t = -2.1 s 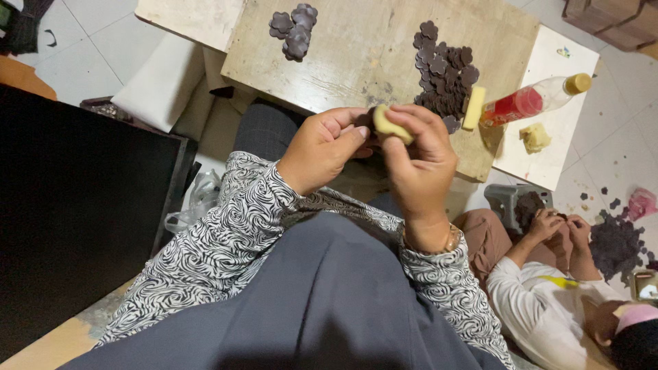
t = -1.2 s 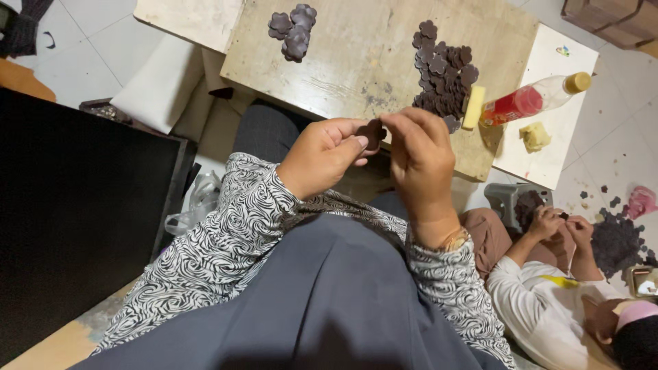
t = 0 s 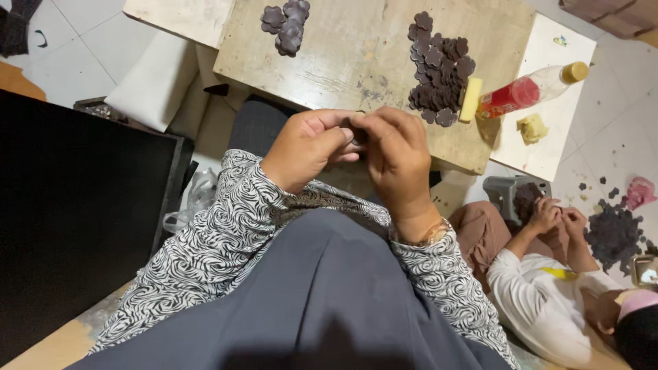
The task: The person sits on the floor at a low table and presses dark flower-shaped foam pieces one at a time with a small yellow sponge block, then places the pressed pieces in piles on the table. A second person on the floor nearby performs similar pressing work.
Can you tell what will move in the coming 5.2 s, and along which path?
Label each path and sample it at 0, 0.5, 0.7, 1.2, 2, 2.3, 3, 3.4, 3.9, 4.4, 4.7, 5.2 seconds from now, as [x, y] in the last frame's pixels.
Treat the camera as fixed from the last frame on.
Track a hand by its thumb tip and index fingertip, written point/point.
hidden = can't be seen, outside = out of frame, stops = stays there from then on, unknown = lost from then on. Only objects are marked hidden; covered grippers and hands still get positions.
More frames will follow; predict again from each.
small yellow sponge: [374, 116] [362, 118] [397, 120] [370, 116] [384, 122] [372, 122] [373, 128] [360, 117] [352, 123] [347, 128] [357, 124] [355, 118]
dark flower-shaped foam piece: [356, 132] [352, 129] [354, 120] [351, 113] [354, 124] [353, 127] [348, 120] [348, 125] [350, 111] [349, 110] [349, 109] [359, 112]
left hand: [348, 130]/[369, 120] [345, 129]/[362, 125] [343, 126]/[359, 117] [355, 121]/[365, 116] [351, 125]/[357, 120] [354, 129]/[363, 120] [349, 125]/[358, 119] [353, 128]/[365, 120] [340, 114]/[361, 109] [334, 111]/[356, 104] [339, 106]/[360, 97] [350, 119]/[370, 116]
right hand: [374, 131]/[363, 116] [380, 134]/[371, 115] [398, 128]/[397, 108] [373, 130]/[375, 105] [383, 129]/[389, 106] [369, 131]/[376, 116] [379, 134]/[377, 118] [370, 130]/[370, 113] [362, 140]/[359, 121] [358, 140]/[355, 124] [367, 139]/[369, 126] [367, 135]/[366, 119]

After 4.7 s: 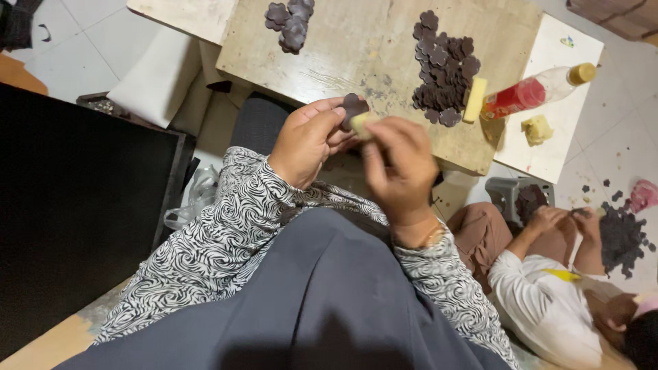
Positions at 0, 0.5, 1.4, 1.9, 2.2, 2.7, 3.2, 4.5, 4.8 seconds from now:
small yellow sponge: [361, 124] [359, 118] [371, 134] [373, 131] [373, 127] [369, 117] [373, 117] [401, 161] [403, 143]
dark flower-shaped foam piece: [353, 109] [363, 112] [353, 131] [354, 126] [353, 121] [352, 120] [352, 122] [291, 44] [291, 44]
left hand: [342, 105]/[364, 97] [354, 119]/[374, 116] [349, 130]/[350, 122] [351, 135]/[349, 97] [355, 129]/[370, 114] [343, 125]/[359, 110] [331, 125]/[355, 116] [360, 113]/[357, 100] [394, 145]/[398, 128]
right hand: [371, 139]/[373, 126] [370, 135]/[369, 119] [372, 140]/[367, 126] [374, 134]/[372, 121] [377, 126]/[375, 114] [377, 125]/[375, 111] [378, 128]/[380, 110] [398, 167]/[409, 149] [401, 153]/[415, 131]

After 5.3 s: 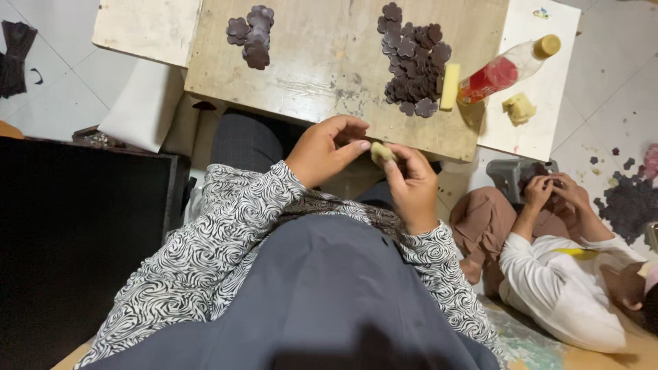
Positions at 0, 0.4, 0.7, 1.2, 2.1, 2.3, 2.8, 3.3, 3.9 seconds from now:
small yellow sponge: [381, 154] [394, 188] [393, 185] [392, 183] [392, 184] [393, 184] [474, 122] [559, 42] [552, 45]
left hand: [365, 146]/[366, 130] [388, 114]/[386, 105] [411, 111]/[397, 100] [410, 108]/[410, 98] [417, 111]/[421, 107] [407, 118]/[405, 110] [330, 80]/[325, 80] [336, 74]/[330, 71] [337, 75]/[332, 73]
right hand: [387, 161]/[388, 146] [399, 182]/[396, 175] [396, 177]/[391, 168] [391, 174]/[387, 165] [390, 172]/[386, 162] [393, 172]/[389, 166] [472, 127]/[484, 116] [559, 49]/[567, 31] [535, 46]/[564, 25]

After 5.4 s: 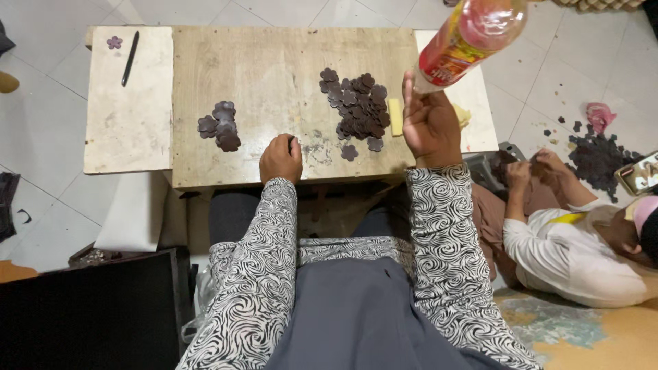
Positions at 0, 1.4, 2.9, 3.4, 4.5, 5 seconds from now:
small yellow sponge: hidden hidden [468, 71] [460, 75] [373, 98] [330, 127]
dark flower-shaped foam piece: [291, 142] [292, 143] [294, 142] [295, 140] [324, 109] [326, 124]
plastic bottle with red label and yellow cap: [465, 43] [461, 60] [442, 96] [438, 96] [431, 99] [431, 99]
left hand: [297, 131]/[292, 130] [297, 132]/[292, 131] [299, 130]/[295, 131] [300, 130]/[296, 131] [320, 113]/[323, 100] [327, 131]/[341, 115]
right hand: [433, 70]/[418, 63] [426, 93]/[416, 84] [465, 67]/[473, 50] [462, 74]/[464, 51] [369, 108]/[371, 90] [347, 132]/[330, 117]

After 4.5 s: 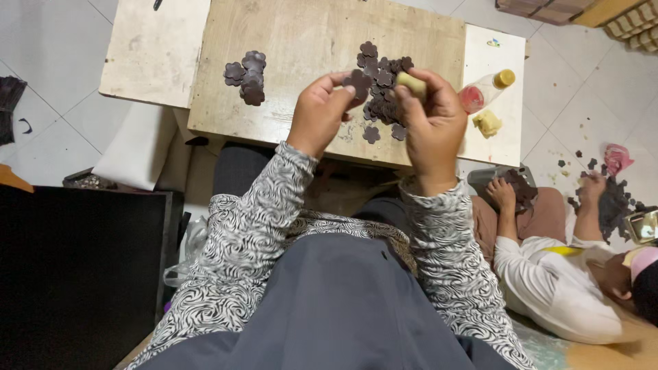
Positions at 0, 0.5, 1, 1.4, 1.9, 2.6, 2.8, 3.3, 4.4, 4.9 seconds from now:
small yellow sponge: [411, 84] [363, 103] [365, 105] [366, 106] [365, 110] [363, 114] [381, 108] [393, 108] [370, 125] [393, 115]
dark flower-shaped foam piece: [357, 85] [358, 100] [365, 113] [368, 122] [358, 105] [362, 102] [359, 106] [362, 110] [360, 112] [357, 113]
left hand: [351, 88]/[357, 76] [357, 107]/[375, 95] [360, 118]/[379, 106] [363, 124]/[381, 114] [351, 110]/[368, 96] [349, 111]/[364, 100] [345, 113]/[360, 105] [348, 116]/[364, 106] [346, 119]/[361, 106] [346, 119]/[358, 107]
right hand: [405, 94]/[411, 76] [379, 113]/[367, 93] [382, 114]/[367, 98] [384, 120]/[370, 104] [371, 123]/[370, 106] [365, 128]/[364, 122] [384, 118]/[381, 106] [398, 117]/[396, 100] [370, 132]/[370, 122] [398, 124]/[399, 107]

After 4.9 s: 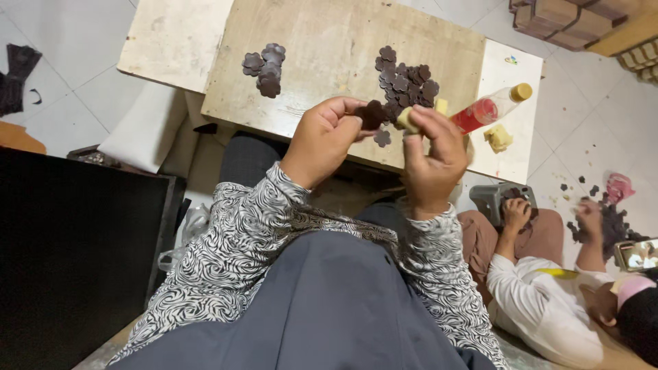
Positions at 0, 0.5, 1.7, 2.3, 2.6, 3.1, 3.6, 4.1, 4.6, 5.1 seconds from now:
small yellow sponge: [407, 119] [397, 130] [374, 119] [377, 129] [402, 122] [391, 120] [385, 123] [388, 119] [380, 123] [385, 125]
left hand: [360, 119]/[373, 108] [370, 131]/[375, 100] [364, 121]/[380, 112] [343, 111]/[360, 101] [352, 115]/[365, 108] [361, 120]/[361, 93] [358, 120]/[355, 93] [354, 121]/[354, 88] [346, 115]/[345, 87] [347, 113]/[344, 83]
right hand: [411, 129]/[415, 111] [403, 132]/[400, 117] [382, 133]/[381, 114] [381, 138]/[380, 125] [403, 132]/[409, 112] [396, 131]/[400, 110] [387, 131]/[388, 114] [394, 129]/[393, 110] [381, 131]/[385, 120] [392, 132]/[389, 123]

